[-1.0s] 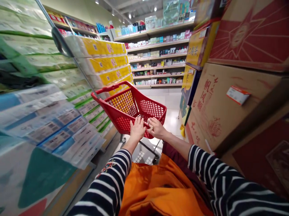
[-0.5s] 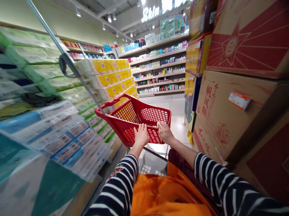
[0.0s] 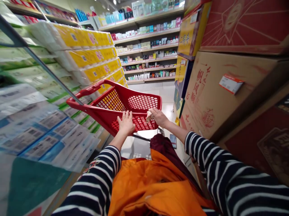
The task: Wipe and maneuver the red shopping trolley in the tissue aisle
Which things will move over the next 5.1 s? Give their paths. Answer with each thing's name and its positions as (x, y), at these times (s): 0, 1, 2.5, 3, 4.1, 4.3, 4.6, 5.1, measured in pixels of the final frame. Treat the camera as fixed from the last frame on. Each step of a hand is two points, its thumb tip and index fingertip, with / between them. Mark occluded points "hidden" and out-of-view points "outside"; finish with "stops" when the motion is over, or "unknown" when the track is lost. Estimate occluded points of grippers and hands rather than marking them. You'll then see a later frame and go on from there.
red shopping trolley: (123, 112) (124, 113) (124, 115) stops
crumpled white wipe: (149, 115) hidden (153, 104) (143, 110) (152, 110) (159, 108) (138, 111) (148, 108)
left hand: (133, 122)/(131, 111) (127, 122)/(128, 111) (121, 125)/(118, 113) (120, 125)/(118, 112) (119, 123)/(118, 112) (121, 123)/(121, 112) (121, 123)/(121, 112) (116, 124)/(115, 112)

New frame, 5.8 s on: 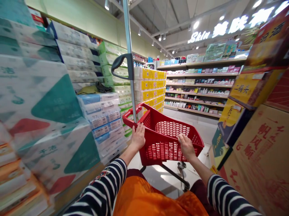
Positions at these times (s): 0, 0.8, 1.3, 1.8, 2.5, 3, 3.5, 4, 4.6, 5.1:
crumpled white wipe: (180, 137) (156, 129) (158, 129) (164, 131) (199, 141) (184, 136) (167, 133) (161, 131) (154, 129) (155, 129)
left hand: (144, 138)/(147, 126) (134, 133)/(135, 121) (141, 136)/(143, 124) (148, 139)/(151, 128) (156, 141)/(158, 130) (156, 142)/(158, 130) (153, 142)/(155, 130) (154, 142)/(157, 131) (147, 140)/(149, 128) (138, 135)/(139, 123)
right hand: (179, 139)/(177, 134) (157, 133)/(155, 125) (159, 133)/(156, 127) (166, 138)/(161, 131) (198, 145)/(195, 139) (185, 142)/(181, 136) (170, 140)/(164, 132) (164, 139)/(159, 131) (157, 137)/(151, 129) (159, 135)/(152, 128)

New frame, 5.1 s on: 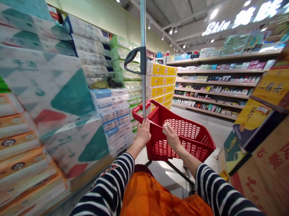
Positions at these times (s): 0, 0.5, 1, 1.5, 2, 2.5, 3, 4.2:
red shopping trolley: (174, 136) (175, 136) (176, 135) (176, 135) (177, 135) (179, 137) (179, 133) (179, 131)
crumpled white wipe: (165, 127) (149, 129) (141, 123) (144, 122) (150, 142) (167, 135) (165, 124) (176, 141)
left hand: (148, 132)/(149, 121) (150, 135)/(152, 131) (141, 145)/(138, 135) (140, 147)/(140, 136) (148, 149)/(147, 138) (156, 145)/(157, 133) (157, 147)/(158, 136) (176, 148)/(173, 137)
right hand: (169, 134)/(163, 127) (152, 138)/(147, 131) (144, 132)/(140, 130) (147, 132)/(143, 129) (153, 146)/(149, 143) (170, 141)/(164, 137) (167, 132)/(162, 129) (180, 150)/(174, 145)

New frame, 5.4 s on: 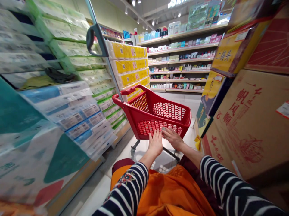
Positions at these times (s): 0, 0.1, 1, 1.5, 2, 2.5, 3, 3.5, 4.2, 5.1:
crumpled white wipe: (163, 130) (168, 122) (174, 135) (164, 126) (158, 120) (153, 120) (151, 125) (147, 126) (137, 122) (133, 106)
left hand: (160, 141)/(161, 132) (159, 140)/(160, 131) (167, 143)/(169, 132) (158, 138)/(159, 126) (152, 135)/(152, 124) (149, 134)/(149, 125) (145, 134)/(145, 124) (139, 134)/(139, 123) (131, 128)/(130, 119) (125, 112)/(126, 103)
right hand: (166, 137)/(161, 133) (171, 131)/(165, 126) (176, 140)/(170, 137) (167, 133)/(162, 129) (161, 127)/(155, 123) (157, 128)/(150, 124) (153, 131)/(148, 128) (148, 130)/(144, 128) (139, 127)/(135, 126) (133, 111)/(130, 106)

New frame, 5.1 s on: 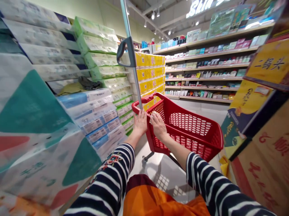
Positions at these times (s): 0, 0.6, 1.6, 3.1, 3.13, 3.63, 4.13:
red shopping trolley: (177, 128) (176, 132) (178, 132) (177, 132) (177, 132) (180, 130) (185, 130)
crumpled white wipe: (153, 116) (174, 127) (161, 102) (154, 123) (155, 123) (191, 129) (193, 125)
left hand: (144, 122)/(145, 113) (148, 126)/(152, 118) (151, 125)/(147, 113) (150, 136)/(146, 120) (151, 136)/(147, 120) (170, 141)/(170, 122) (182, 136)/(180, 122)
right hand: (153, 122)/(149, 116) (179, 137)/(171, 130) (166, 111)/(160, 98) (160, 132)/(151, 125) (162, 132)/(152, 125) (189, 138)/(190, 127) (196, 137)/(187, 125)

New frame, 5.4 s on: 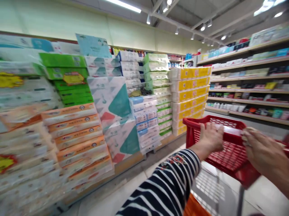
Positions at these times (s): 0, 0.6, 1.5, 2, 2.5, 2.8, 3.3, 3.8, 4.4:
red shopping trolley: (228, 144) (222, 143) (225, 143) (221, 140) (221, 140) (222, 141) (223, 141) (225, 141) (220, 140)
crumpled white wipe: (247, 134) (253, 134) (222, 127) (217, 125) (213, 125) (242, 130) (219, 127) (228, 127) (257, 135)
left hand: (221, 142)/(219, 126) (212, 141)/(212, 125) (212, 141)/(211, 124) (200, 137)/(199, 123) (199, 137)/(199, 123) (198, 136)/(199, 123) (201, 138)/(202, 124) (204, 140)/(207, 126) (201, 139)/(202, 125)
right hand: (246, 146)/(240, 135) (254, 143)/(245, 131) (227, 137)/(216, 126) (222, 135)/(213, 126) (214, 134)/(208, 124) (243, 140)/(236, 130) (222, 136)/(216, 128) (230, 137)/(223, 127) (256, 142)/(250, 132)

